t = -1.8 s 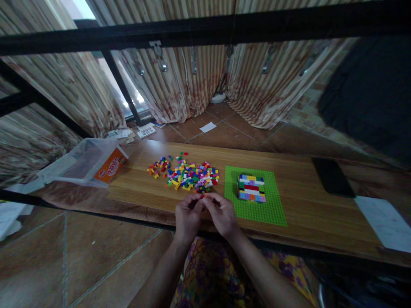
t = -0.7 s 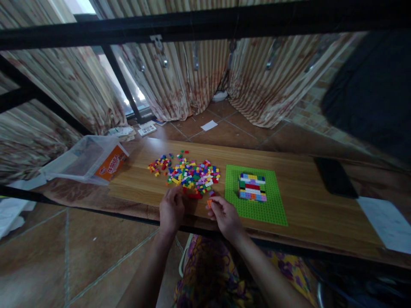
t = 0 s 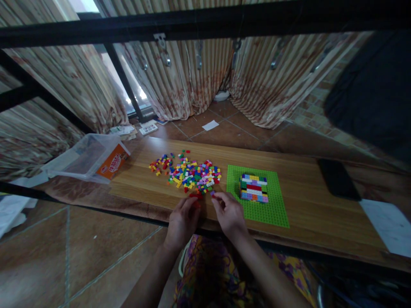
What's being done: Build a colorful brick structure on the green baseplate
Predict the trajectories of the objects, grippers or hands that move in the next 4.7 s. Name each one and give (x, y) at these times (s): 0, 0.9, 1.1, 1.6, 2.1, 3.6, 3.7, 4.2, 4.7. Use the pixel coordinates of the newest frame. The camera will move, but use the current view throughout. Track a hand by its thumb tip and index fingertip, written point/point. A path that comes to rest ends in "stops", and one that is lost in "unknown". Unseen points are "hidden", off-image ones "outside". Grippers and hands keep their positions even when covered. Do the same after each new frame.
small orange brick: (200, 205) (186, 198) (186, 198) hidden hidden hidden hidden hidden hidden
small red brick: (213, 195) (203, 206) (204, 204) hidden hidden hidden hidden hidden hidden
small green brick: hidden hidden hidden hidden hidden (193, 179) (195, 179) (203, 188) (211, 188)
left hand: (198, 209)/(199, 200) (203, 203)/(201, 214) (203, 203)/(202, 214) (196, 187)/(194, 193) (189, 187)/(191, 188) (194, 179)/(195, 185) (194, 180)/(196, 186) (201, 186)/(199, 193) (198, 181)/(198, 182)
right hand: (213, 199)/(211, 198) (204, 209)/(198, 206) (207, 207)/(202, 204) (215, 190)/(206, 187) (202, 178)/(200, 177) (194, 184)/(191, 182) (195, 184)/(194, 182) (206, 188)/(204, 188) (213, 190)/(210, 188)

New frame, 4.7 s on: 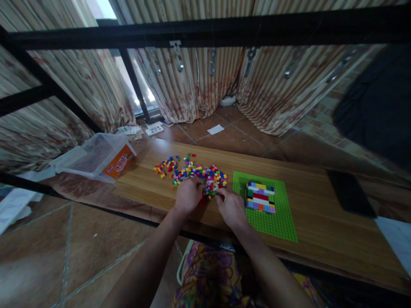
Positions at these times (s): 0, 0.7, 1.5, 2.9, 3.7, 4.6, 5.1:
left hand: (202, 186)/(202, 187) (201, 180)/(203, 179) (209, 183)/(211, 180) (206, 179)/(204, 175) (212, 179)/(211, 179) (201, 175)/(205, 187) (200, 174)/(205, 179)
right hand: (218, 196)/(214, 194) (218, 185)/(213, 186) (217, 183)/(213, 180) (216, 178)/(212, 175) (214, 173)/(213, 170) (211, 181)/(209, 186) (210, 180)/(207, 183)

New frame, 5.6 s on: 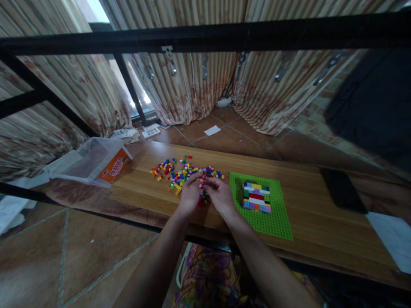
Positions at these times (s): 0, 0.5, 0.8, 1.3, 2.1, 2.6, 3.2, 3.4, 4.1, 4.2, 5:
magenta brick: (202, 184) hidden hidden hidden (202, 186) (206, 193) (207, 212) hidden hidden hidden hidden
left hand: (200, 180)/(204, 174) (203, 185)/(207, 175) (203, 184)/(205, 172) (194, 185)/(199, 174) (202, 188)/(202, 189) (213, 197)/(208, 198) (212, 214)/(210, 223) (205, 212)/(203, 221) (189, 209)/(187, 212) (189, 209)/(187, 211) (195, 209)/(194, 206)
right hand: (203, 185)/(203, 180) (204, 187)/(201, 185) (204, 186)/(201, 184) (209, 185)/(205, 182) (216, 196)/(212, 196) (212, 190)/(208, 195) (210, 207)/(209, 215) (208, 196)/(208, 205) (225, 182)/(220, 181) (224, 181)/(221, 180) (221, 189)/(217, 190)

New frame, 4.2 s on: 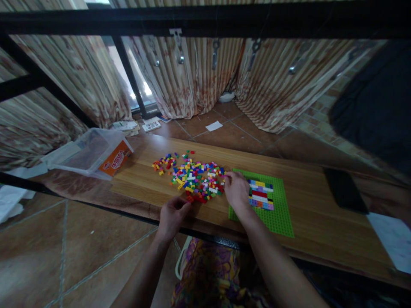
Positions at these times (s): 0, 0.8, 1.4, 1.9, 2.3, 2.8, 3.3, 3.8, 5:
magenta brick: hidden hidden (220, 204) (236, 196) (247, 186) (256, 187) stops
left hand: (192, 204)/(189, 206) (198, 204)/(196, 201) (223, 205)/(221, 202) (240, 198)/(237, 196) (247, 188)/(250, 188) (253, 187)/(257, 187) (256, 186)/(255, 187) (253, 183)/(250, 179) (248, 178)/(244, 174)
right hand: (227, 177)/(224, 177) (225, 184)/(221, 186) (282, 195)/(272, 193) (276, 192)/(269, 191) (271, 190)/(263, 191) (272, 190)/(266, 190) (272, 190)/(266, 189) (272, 188)/(267, 188) (293, 189)/(292, 184)

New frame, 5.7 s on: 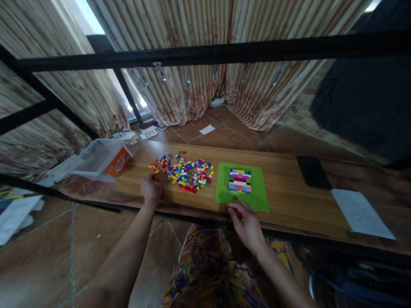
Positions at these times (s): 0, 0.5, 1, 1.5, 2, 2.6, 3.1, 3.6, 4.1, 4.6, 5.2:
small light pink brick: hidden hidden (194, 185) (233, 186) (254, 185) (248, 180) (247, 180) (248, 179) (246, 177) (247, 177) (244, 179)
right hand: (232, 208)/(226, 206) (199, 190)/(195, 190) (193, 185)/(192, 187) (233, 186)/(232, 184) (252, 183)/(254, 183) (250, 181)/(248, 180) (248, 179)/(246, 179) (248, 179)/(245, 179) (246, 177)/(248, 177) (248, 177)/(249, 178) (246, 178)/(248, 180)

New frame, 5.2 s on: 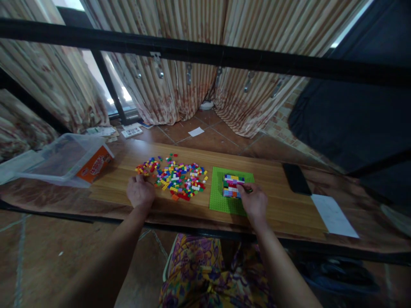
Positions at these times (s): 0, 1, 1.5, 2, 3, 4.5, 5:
small blue brick: hidden hidden hidden hidden hidden (223, 189) (247, 186)
right hand: (241, 185)/(242, 187) (182, 182)/(179, 183) (180, 184)/(178, 186) (181, 187)/(177, 187) (168, 188)/(171, 184) (225, 189)/(223, 185) (249, 186)/(248, 183)

